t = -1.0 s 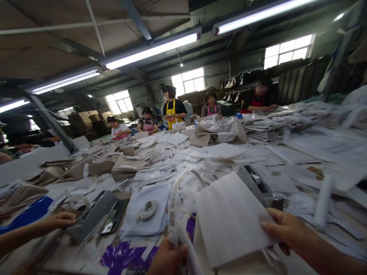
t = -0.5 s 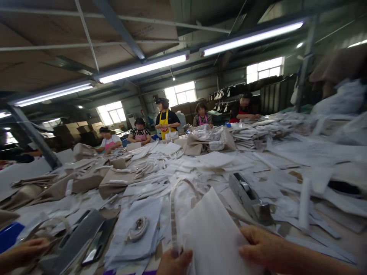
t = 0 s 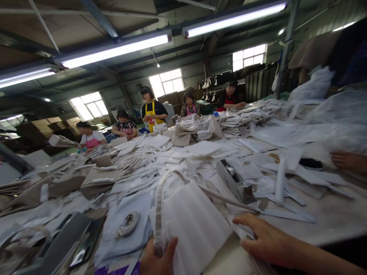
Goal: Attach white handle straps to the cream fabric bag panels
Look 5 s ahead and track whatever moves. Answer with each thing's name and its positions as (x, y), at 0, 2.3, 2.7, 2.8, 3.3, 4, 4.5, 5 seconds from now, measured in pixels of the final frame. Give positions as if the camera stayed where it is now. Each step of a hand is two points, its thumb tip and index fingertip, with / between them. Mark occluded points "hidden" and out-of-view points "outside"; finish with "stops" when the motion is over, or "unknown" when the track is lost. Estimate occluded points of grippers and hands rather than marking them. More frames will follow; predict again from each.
white foam sheet: (194, 227) (205, 243) (208, 247) stops
long cream bag strap: (159, 210) (171, 219) (180, 217) (179, 216) (152, 271) (162, 219) (165, 217) (169, 216)
left hand: (172, 237)/(166, 243) (182, 241)/(181, 258) (191, 248)/(190, 254) (191, 250)/(189, 246) (160, 217)/(167, 227) (156, 180)/(158, 178) unknown
right hand: (248, 244)/(232, 221) (230, 229)/(224, 207) unknown

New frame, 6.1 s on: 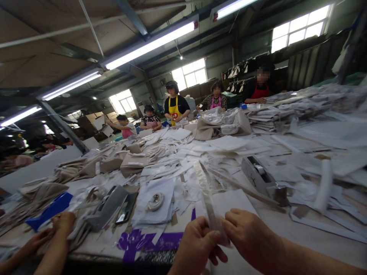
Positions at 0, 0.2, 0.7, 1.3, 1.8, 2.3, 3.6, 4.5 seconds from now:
long cream bag strap: (209, 208) (211, 205) (207, 203) (205, 203) (216, 201) (212, 200) (213, 207) (211, 203)
left hand: (224, 236)/(223, 230) (227, 239)/(227, 235) (215, 222)/(217, 229) (211, 223)/(213, 234) (228, 241)/(233, 241) (222, 224)/(225, 231) (218, 221)/(217, 232) (212, 205)/(209, 210)
right hand: (229, 229)/(225, 237) (230, 231)/(228, 241) (225, 219)/(226, 224) (222, 237)/(222, 244) (222, 221)/(232, 234) (223, 236)/(228, 244) (221, 232)/(223, 241) (215, 213)/(219, 218)

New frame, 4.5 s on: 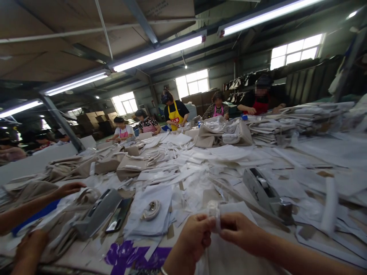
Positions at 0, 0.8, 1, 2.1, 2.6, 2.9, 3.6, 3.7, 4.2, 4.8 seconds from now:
long cream bag strap: (215, 217) (213, 216) (213, 221) (228, 249) (226, 252) (225, 254) (227, 256) (228, 255) (225, 251) (225, 256)
left hand: (217, 219)/(213, 225) (218, 216)/(218, 229) (219, 225)/(218, 237) (228, 270)/outside outside/(219, 259) outside/(229, 266) outside/(232, 260) (232, 274)/(234, 261) (229, 267)/(232, 267) (233, 274)/outside
right hand: (219, 228)/(223, 235) (215, 221)/(221, 232) (215, 216)/(221, 224) (221, 221)/(226, 232) (228, 254)/(231, 264) (228, 259)/(228, 264) (230, 259)/(232, 261) (231, 258)/(233, 260) (232, 252)/(237, 261) (226, 238)/(240, 251)

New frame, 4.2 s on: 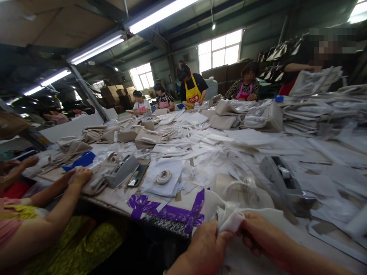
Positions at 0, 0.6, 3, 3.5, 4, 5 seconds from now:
brown cardboard strip: hidden hidden (184, 178) (198, 182) (253, 233) hidden
left hand: (229, 235)/(232, 235) (232, 241)/(225, 241) unknown
right hand: (235, 225)/(237, 232) (231, 213)/(243, 226) (185, 179)/(187, 183) (191, 174)/(197, 178) (234, 221)/(239, 228) unknown

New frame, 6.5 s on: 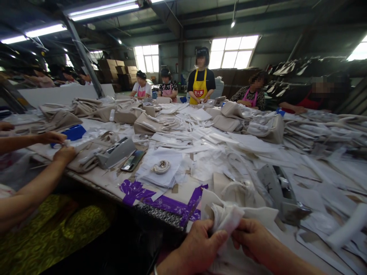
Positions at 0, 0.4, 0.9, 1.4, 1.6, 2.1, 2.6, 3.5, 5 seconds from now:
long cream bag strap: (224, 222) (219, 220) (216, 224) (219, 233) (219, 232) (220, 230) (221, 232) (218, 232) (228, 219)
brown cardboard strip: hidden (240, 238) (215, 221) (216, 239) (217, 238) (219, 235) (218, 240) hidden (217, 220)
left hand: (226, 233)/(222, 242) (221, 227)/(213, 239) (227, 237)/(223, 244) (233, 255)/(238, 249) (239, 251)/(242, 249) (232, 245)/(229, 255) (233, 250)/(232, 255) (233, 241)/(232, 254) (232, 231)/(226, 229)
right hand: (228, 231)/(231, 240) (240, 251)/(228, 234) (226, 229)/(225, 238) (221, 235)/(225, 247) (220, 239)/(220, 247) (224, 229)/(222, 233) (227, 235)/(224, 237) (229, 242)/(228, 244) (327, 196)/(319, 200)

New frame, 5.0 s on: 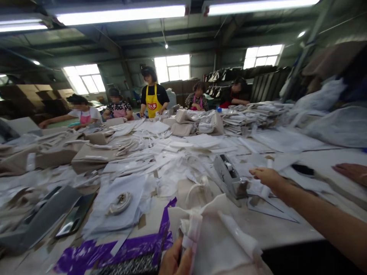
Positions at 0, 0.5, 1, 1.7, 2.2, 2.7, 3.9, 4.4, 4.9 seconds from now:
long cream bag strap: (191, 231) (191, 231) (190, 231) (184, 236) (186, 235) (186, 235) (188, 247) (186, 237) (198, 242)
brown cardboard strip: (181, 241) (181, 243) (181, 245) (184, 256) (187, 256) (184, 255) hidden hidden hidden
right hand: (252, 169)/(249, 173) (246, 179)/(245, 181) (248, 199)/(254, 205) (191, 249)/(200, 264) (186, 245)/(201, 259) (192, 255)/(197, 261) (197, 246)/(189, 254) (227, 210)/(222, 206) (228, 206)/(228, 207)

